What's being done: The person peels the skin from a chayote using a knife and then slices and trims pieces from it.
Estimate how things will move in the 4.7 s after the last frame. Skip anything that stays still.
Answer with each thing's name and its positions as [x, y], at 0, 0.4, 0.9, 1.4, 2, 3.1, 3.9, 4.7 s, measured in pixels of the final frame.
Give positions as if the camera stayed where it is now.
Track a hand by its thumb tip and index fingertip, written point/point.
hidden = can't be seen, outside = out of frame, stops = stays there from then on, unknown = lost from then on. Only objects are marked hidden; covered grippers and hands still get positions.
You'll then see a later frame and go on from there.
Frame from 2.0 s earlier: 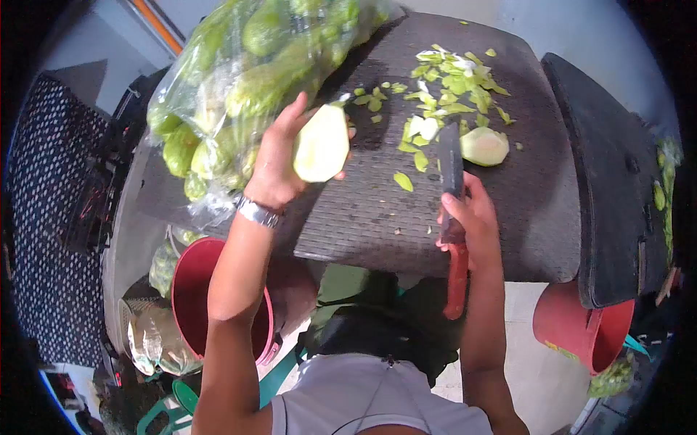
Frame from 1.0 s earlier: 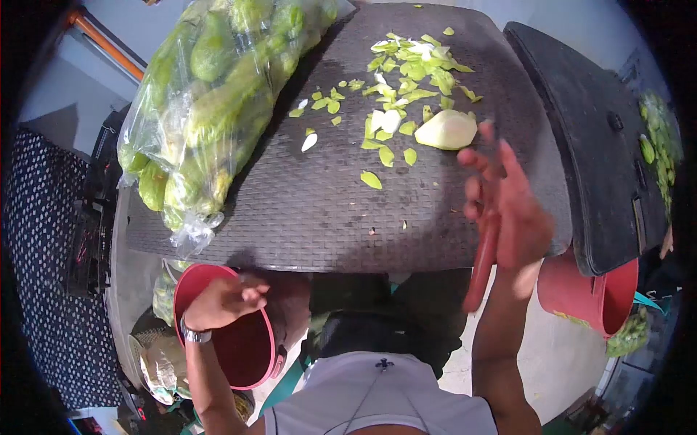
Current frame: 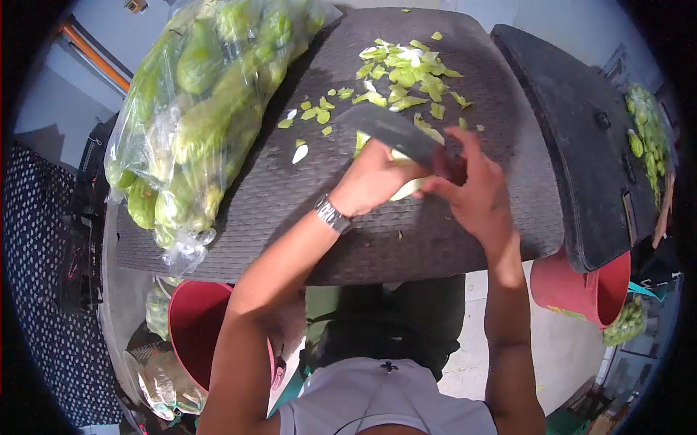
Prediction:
red-handled kitchen knife: [425, 150] [387, 174] [387, 167] [364, 146] [420, 87] [403, 237] [399, 236] [397, 227]
peeled chayote half: [409, 170] [400, 177] [397, 172] [379, 156] [364, 140] [338, 154] [343, 159] [353, 159]
left hand: [429, 172]/[435, 151] [410, 198]/[405, 161] [403, 183]/[397, 155] [386, 167]/[381, 160] [375, 147]/[362, 127] [316, 119]/[347, 127] [328, 122]/[351, 133] [332, 124]/[359, 134]
right hand: [418, 184]/[449, 140] [389, 199]/[404, 139] [388, 188]/[394, 141] [367, 161]/[390, 136] [426, 78]/[437, 88] [397, 244]/[405, 192] [395, 245]/[398, 194] [393, 238]/[398, 188]

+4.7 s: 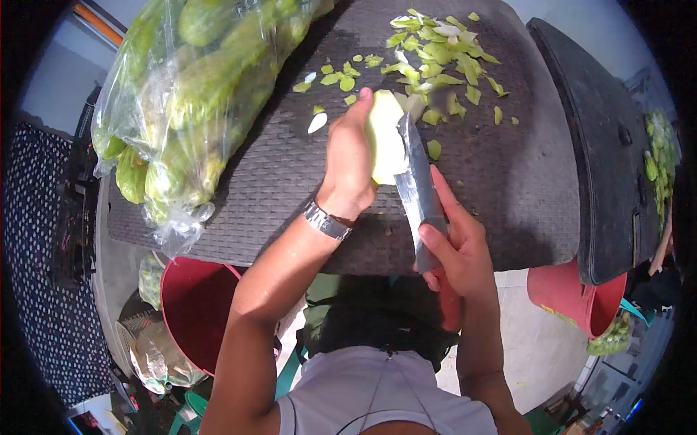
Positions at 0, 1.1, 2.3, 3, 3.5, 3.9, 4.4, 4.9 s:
red-handled kitchen knife: [428, 221] [407, 219] [450, 203] [408, 209] [407, 209] [402, 206] [399, 190] [443, 200]
peeled chayote half: [387, 137] [357, 115] [364, 119] [356, 115] [357, 114] [368, 121] [368, 122] [376, 127]
left hand: [365, 93]/[394, 108] [313, 86]/[353, 88] [323, 80]/[352, 86] [316, 84]/[351, 86] [312, 88]/[350, 87] [319, 93]/[357, 92] [322, 87]/[355, 94] [334, 80]/[370, 91]
right hand: [423, 233]/[432, 176] [434, 262]/[403, 212] [439, 221]/[432, 194] [427, 244]/[405, 193] [425, 241]/[404, 192] [426, 234]/[405, 183] [411, 221]/[402, 172] [436, 217]/[432, 191]

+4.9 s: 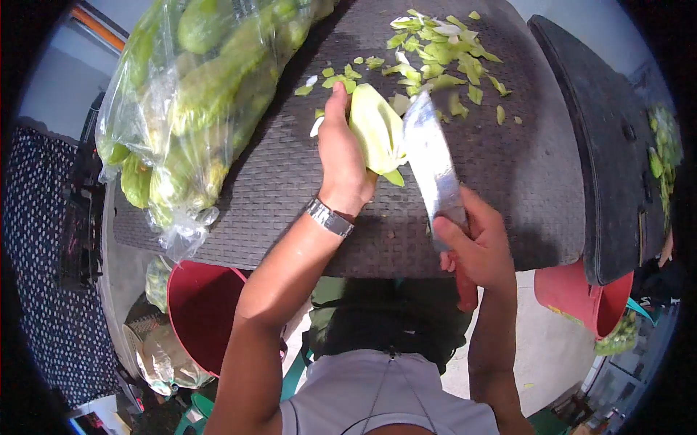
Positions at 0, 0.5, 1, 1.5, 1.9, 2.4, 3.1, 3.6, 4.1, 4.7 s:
red-handled kitchen knife: [445, 202] [438, 201] [432, 209] [465, 203] [476, 185] [439, 210] [451, 202] [422, 213] [434, 219] [423, 223]
peeled chayote half: [377, 129] [381, 135] [392, 145] [391, 140] [393, 127] [380, 126] [386, 127] [368, 123] [359, 122] [377, 126]
left hand: [333, 83]/[369, 94] [360, 88]/[389, 99] [387, 97]/[406, 117] [374, 96]/[405, 109] [380, 116]/[403, 99] [350, 85]/[381, 95] [355, 89]/[387, 96] [327, 92]/[356, 90] [311, 93]/[342, 90] [338, 78]/[380, 94]
right hand: [438, 219]/[434, 193] [435, 204]/[443, 207] [432, 220]/[437, 219] [465, 194]/[457, 204] [468, 188]/[466, 184] [430, 212]/[437, 214] [447, 213]/[444, 185] [443, 251]/[417, 197] [440, 259]/[425, 206] [439, 250]/[434, 205]

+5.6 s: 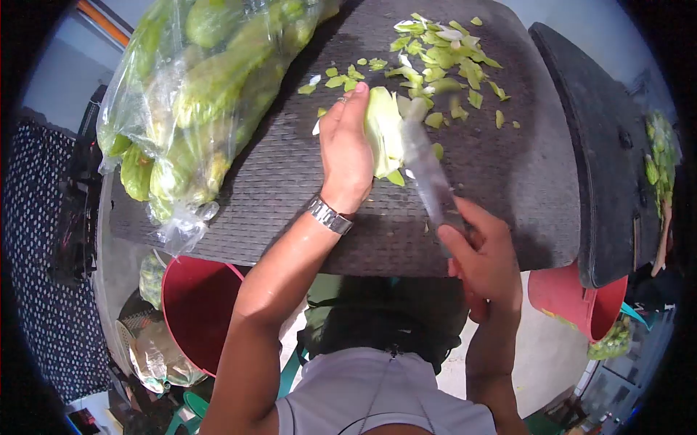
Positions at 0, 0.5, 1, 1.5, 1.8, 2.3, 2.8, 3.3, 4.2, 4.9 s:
red-handled kitchen knife: [443, 213] [467, 203] [444, 218] [436, 222] [433, 223] [427, 221] [429, 220] [424, 213] [415, 213] [412, 211]
peeled chayote half: [383, 132] [386, 134] [376, 131] [378, 135] [383, 138] [392, 145] [390, 139] [372, 123] stops
left hand: [357, 84]/[380, 101] [366, 87]/[383, 105] [361, 85]/[381, 99] [367, 88]/[384, 107] [369, 90]/[387, 108] [383, 96]/[402, 117] [378, 91]/[402, 110] [337, 81]/[368, 92] [334, 91]/[365, 97] [354, 93]/[366, 94]
right hand: [447, 230]/[447, 198] [460, 214]/[457, 189] [448, 233]/[452, 185] [441, 237]/[445, 184] [434, 239]/[438, 191] [434, 237]/[436, 188] [439, 236]/[434, 192] [447, 252]/[419, 203] [435, 248]/[410, 200] [426, 249]/[410, 198]

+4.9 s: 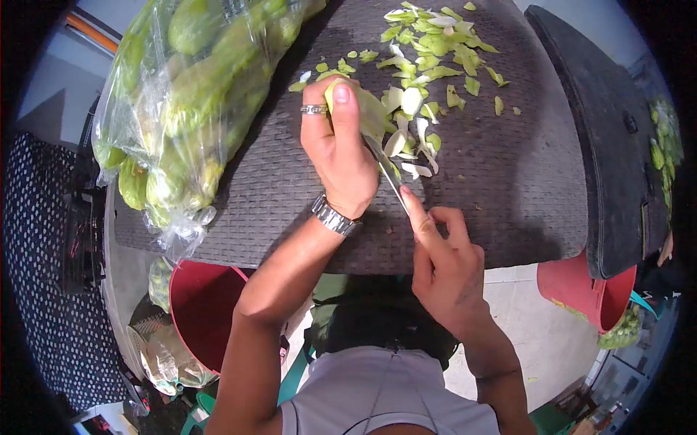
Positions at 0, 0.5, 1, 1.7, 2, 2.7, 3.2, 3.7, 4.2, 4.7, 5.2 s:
red-handled kitchen knife: [407, 207] [429, 210] [417, 222] [416, 219] [466, 214] [451, 84] [464, 91] [422, 107] [423, 101] [438, 95] [455, 91]
peeled chayote half: [360, 112] [361, 119] [371, 120] [368, 122] [367, 127] [369, 131] [355, 120] [350, 107] [336, 103] [361, 114] [374, 119]
left hand: [336, 88]/[351, 87] [323, 77]/[357, 85] [335, 87]/[364, 93] [343, 87]/[363, 95] [337, 77]/[366, 93] [348, 85]/[388, 97] [338, 102]/[362, 89] [340, 90]/[355, 81] [336, 88]/[332, 74] [347, 106]/[365, 90] [361, 88]/[385, 94]
right hand: [424, 245]/[404, 194] [432, 230]/[426, 183] [434, 262]/[425, 212] [424, 255]/[422, 215] [459, 216]/[450, 214] [449, 96]/[465, 107] [466, 100]/[482, 109] [404, 114]/[413, 105] [407, 125]/[421, 97] [422, 112]/[430, 87] [433, 96]/[446, 88]

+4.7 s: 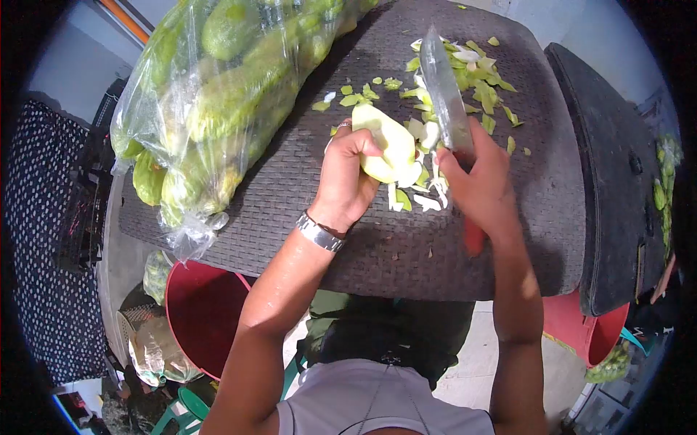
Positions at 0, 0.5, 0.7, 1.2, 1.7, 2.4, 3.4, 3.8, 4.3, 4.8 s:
red-handled kitchen knife: [457, 135] [473, 132] [465, 127] [457, 141] [426, 161] [456, 138] [460, 125] [457, 135] [467, 131] [446, 170]
peeled chayote half: [383, 145] [395, 151] [397, 158] [397, 160] [404, 169] [412, 171] [411, 160] [399, 145] [342, 184] [298, 168]
left hand: [371, 136]/[389, 122] [387, 120]/[408, 128] [387, 127]/[411, 135] [393, 122]/[410, 139] [431, 181]/[425, 165] [417, 162]/[423, 150] [402, 136]/[417, 132] [396, 150]/[403, 120] [341, 202]/[362, 157] [253, 150]/[305, 131]
right hand: [441, 150]/[450, 126] [452, 136]/[465, 128] [457, 138]/[466, 140] [449, 151]/[461, 150] [413, 191]/[432, 133] [471, 131]/[474, 128] [459, 127]/[471, 138] [446, 141]/[456, 156] [455, 132]/[458, 150] [445, 141]/[429, 177]

